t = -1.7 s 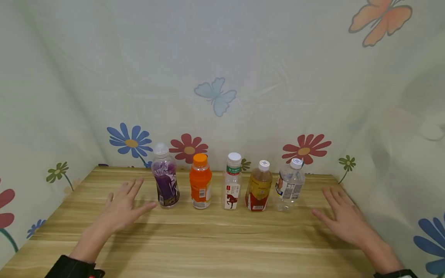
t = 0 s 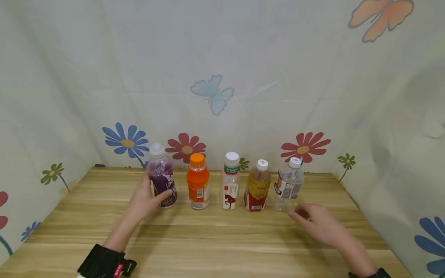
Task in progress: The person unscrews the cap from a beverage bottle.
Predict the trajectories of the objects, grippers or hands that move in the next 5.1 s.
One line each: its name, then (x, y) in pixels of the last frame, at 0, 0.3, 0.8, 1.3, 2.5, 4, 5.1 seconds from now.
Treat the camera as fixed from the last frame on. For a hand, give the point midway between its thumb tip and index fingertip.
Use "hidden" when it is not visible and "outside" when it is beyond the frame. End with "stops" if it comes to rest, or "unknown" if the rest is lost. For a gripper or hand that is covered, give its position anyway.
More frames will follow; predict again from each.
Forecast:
purple-labeled plastic bottle: (162, 179) (162, 179) (162, 179) (163, 180) (171, 185) (197, 206) (207, 208)
translucent white bottle cap: (156, 149) (156, 149) (157, 149) (162, 153) (190, 166) (235, 199) (242, 196)
left hand: (167, 175) (167, 174) (167, 176) (169, 178) (176, 184) (201, 206) (217, 206)
right hand: (290, 212) (282, 213) (269, 214) (263, 211) (246, 200) (237, 193) (239, 193)

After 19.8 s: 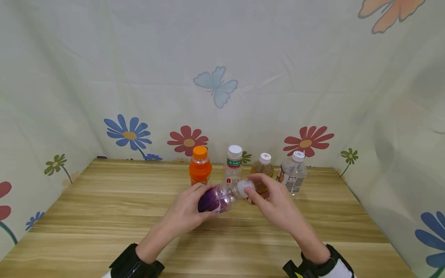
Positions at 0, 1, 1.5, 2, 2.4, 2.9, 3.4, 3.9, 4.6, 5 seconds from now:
purple-labeled plastic bottle: (207, 202) (207, 202) (206, 202) (206, 201) (207, 202) (206, 202) (206, 202) (205, 201) (202, 197) (195, 191)
left hand: (220, 199) (220, 199) (220, 199) (220, 198) (220, 199) (220, 199) (219, 199) (218, 198) (214, 194) (207, 188)

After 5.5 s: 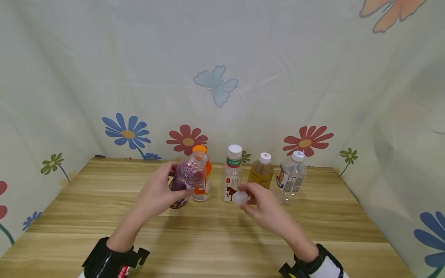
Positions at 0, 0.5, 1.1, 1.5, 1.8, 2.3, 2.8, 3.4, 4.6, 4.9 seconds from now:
purple-labeled plastic bottle: (186, 182) (173, 175) (168, 172) stops
translucent white bottle cap: (241, 198) (236, 207) (232, 216) (229, 220) (227, 220) (225, 216) stops
left hand: (192, 177) (180, 171) (173, 169) (171, 167) (171, 166) (171, 165) (171, 166) (169, 162) stops
right hand: (242, 196) (238, 204) (233, 213) (230, 217) (228, 217) (226, 215) (225, 211) (248, 189) (294, 159) (293, 161)

